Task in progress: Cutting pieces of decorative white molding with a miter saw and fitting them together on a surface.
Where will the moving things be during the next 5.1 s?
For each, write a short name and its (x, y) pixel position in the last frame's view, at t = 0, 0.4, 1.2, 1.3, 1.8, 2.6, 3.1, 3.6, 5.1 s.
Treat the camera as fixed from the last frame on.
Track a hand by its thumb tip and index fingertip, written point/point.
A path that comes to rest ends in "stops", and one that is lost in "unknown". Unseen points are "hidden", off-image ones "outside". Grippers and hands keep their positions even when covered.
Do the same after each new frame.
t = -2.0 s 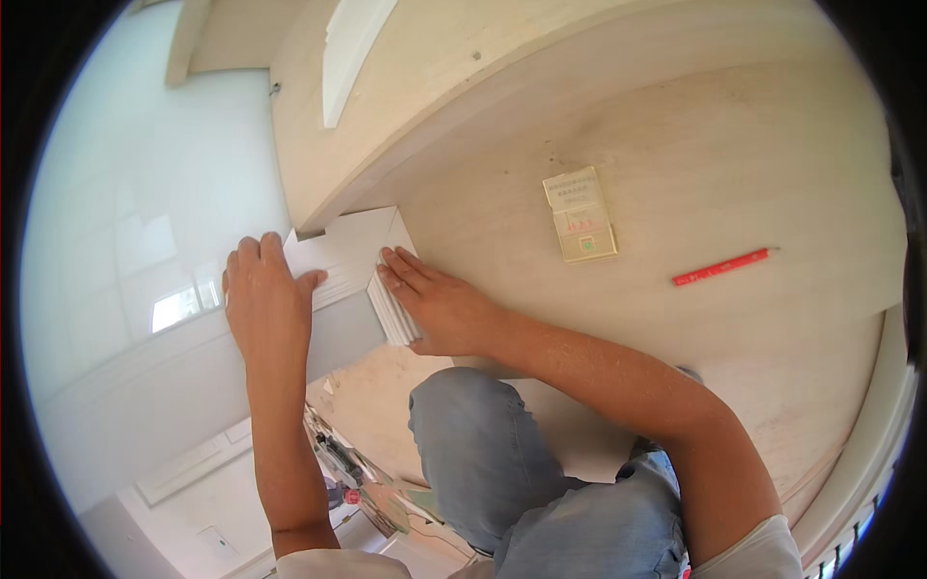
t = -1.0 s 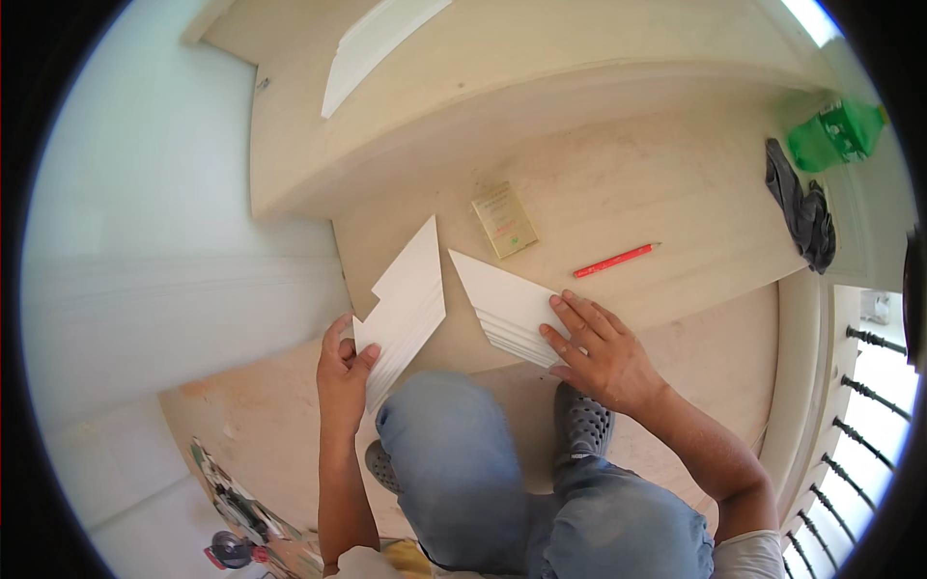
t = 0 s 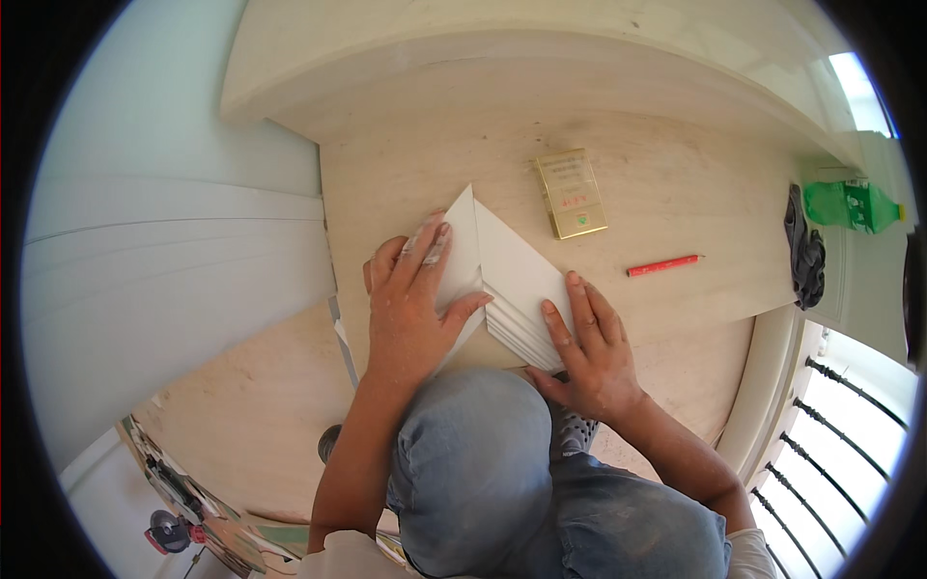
left hand: (482, 301)/(444, 235) (484, 307)/(448, 234) (489, 315)/(455, 234) (489, 314)/(456, 233) (491, 318)/(451, 237) (471, 307)/(457, 234) (473, 294)/(461, 226) (478, 280)/(477, 221) (479, 274)/(475, 219)
right hand: (539, 367)/(546, 302) (542, 364)/(545, 294) (546, 359)/(545, 282) stops

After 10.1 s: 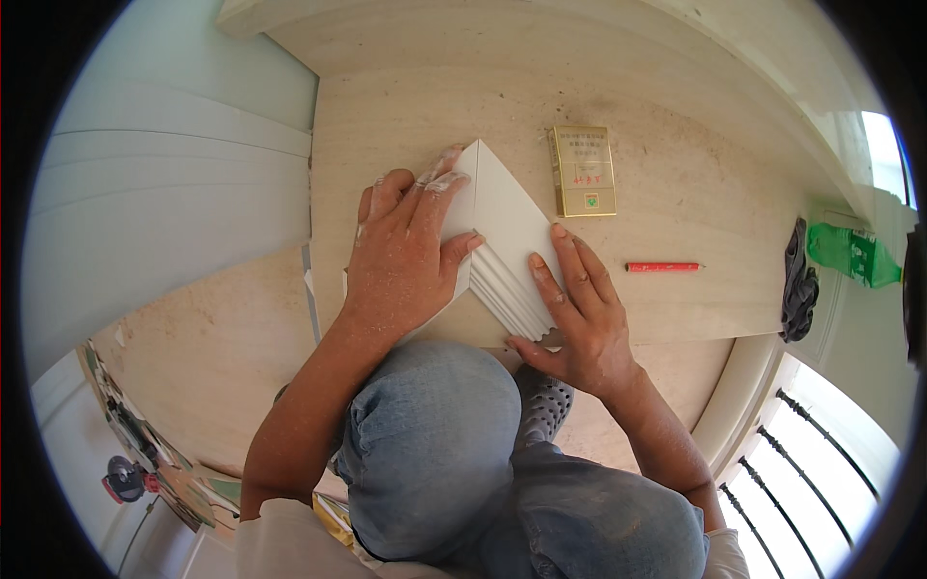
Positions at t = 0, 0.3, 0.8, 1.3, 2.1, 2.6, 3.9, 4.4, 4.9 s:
notched white molding piece: (458, 220) (458, 220) (458, 215) (456, 220) (450, 212) (450, 209) (449, 228) (440, 223) (414, 232)
left hand: (472, 242)/(459, 180) (468, 240)/(456, 179) (461, 231)/(454, 176) (448, 248)/(458, 181) (446, 243)/(464, 236) (448, 245)/(461, 242) (448, 241)/(458, 214) (445, 232)/(449, 207) (416, 252)/(389, 186)

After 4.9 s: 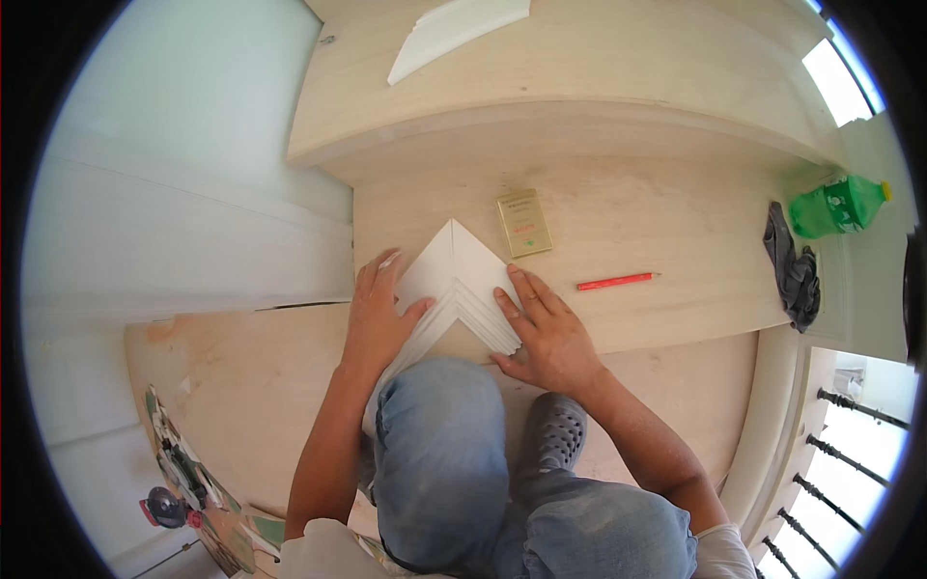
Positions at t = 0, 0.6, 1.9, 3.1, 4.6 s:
notched white molding piece: (424, 289) (428, 297) (255, 507) (191, 521) (200, 489)
red pencil: (616, 281) (616, 281) (425, 382) (197, 404) (188, 435)
left hand: (427, 304)/(404, 258) (437, 345)/(408, 289) (248, 509)/(245, 500) (188, 525)/(188, 523) (204, 485)/(200, 490)
right hand: (501, 355)/(501, 294) (507, 349)/(500, 285) (425, 378)/(453, 376) (220, 391)/(222, 384) (173, 430)/(174, 428)

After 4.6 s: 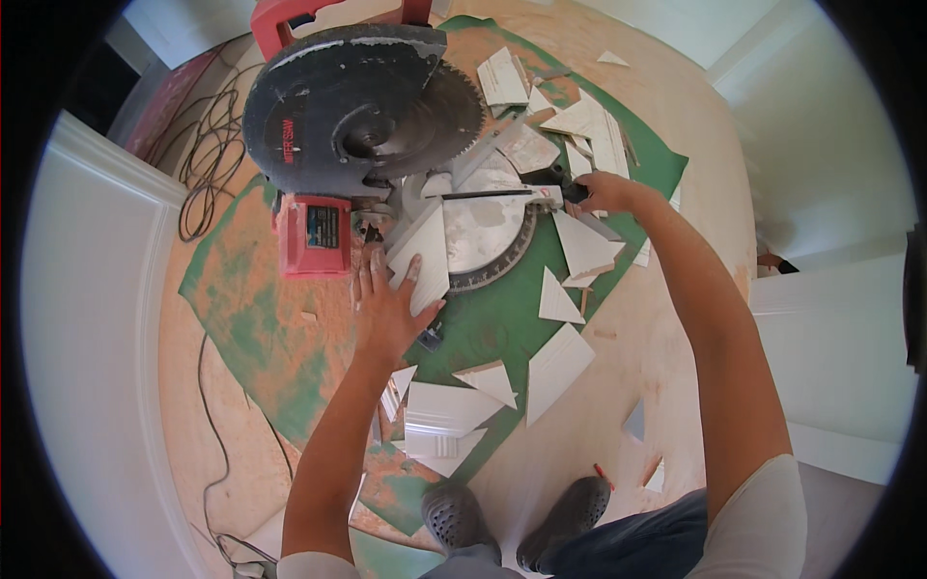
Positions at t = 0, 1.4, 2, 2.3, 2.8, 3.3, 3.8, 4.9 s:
red and gray miter saw: (398, 166) (396, 171) (411, 153) (429, 146) (448, 148) (456, 146) (447, 151) (447, 142)
right hand: (582, 212)/(577, 196) (553, 198)/(567, 210) (538, 254)/(564, 283) (501, 286)/(503, 324) (463, 298)/(443, 312) (453, 315)/(464, 315) (450, 339)/(454, 340) (520, 258)/(533, 273)

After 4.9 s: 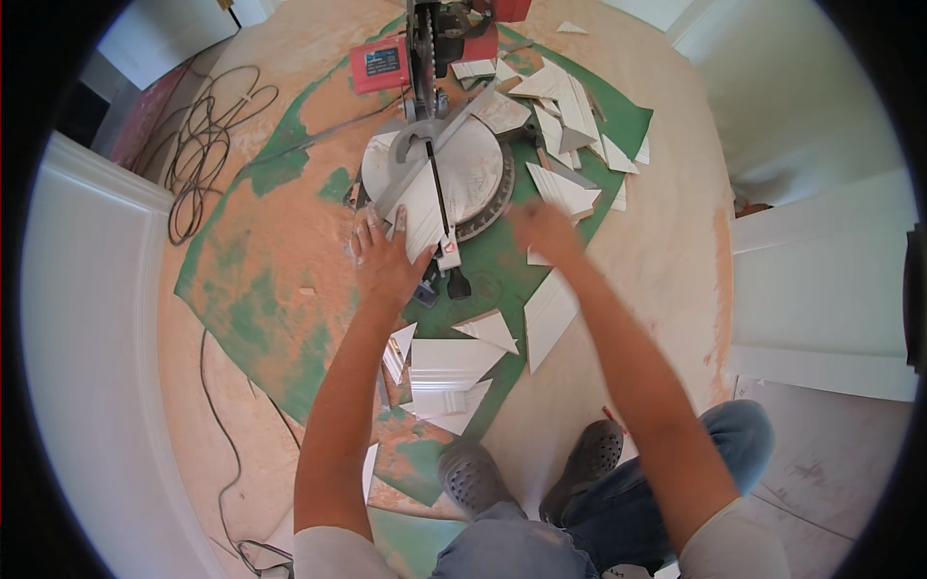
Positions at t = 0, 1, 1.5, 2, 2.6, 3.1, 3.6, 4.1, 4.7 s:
red and gray miter saw: (427, 110) (443, 117) (439, 123) (440, 141) (440, 141) (444, 142) (440, 146) (440, 152) (442, 155)
left hand: (428, 244)/(400, 208) (434, 251)/(399, 213) (436, 252)/(390, 231) stops
right hand: (506, 208)/(520, 223) (514, 22)/(509, 6) (508, 28)/outside (519, 63)/(532, 40) (522, 75)/(541, 34) (528, 87)/(548, 45) (529, 87)/(549, 49) (530, 94)/(549, 55) (532, 90)/(557, 51)

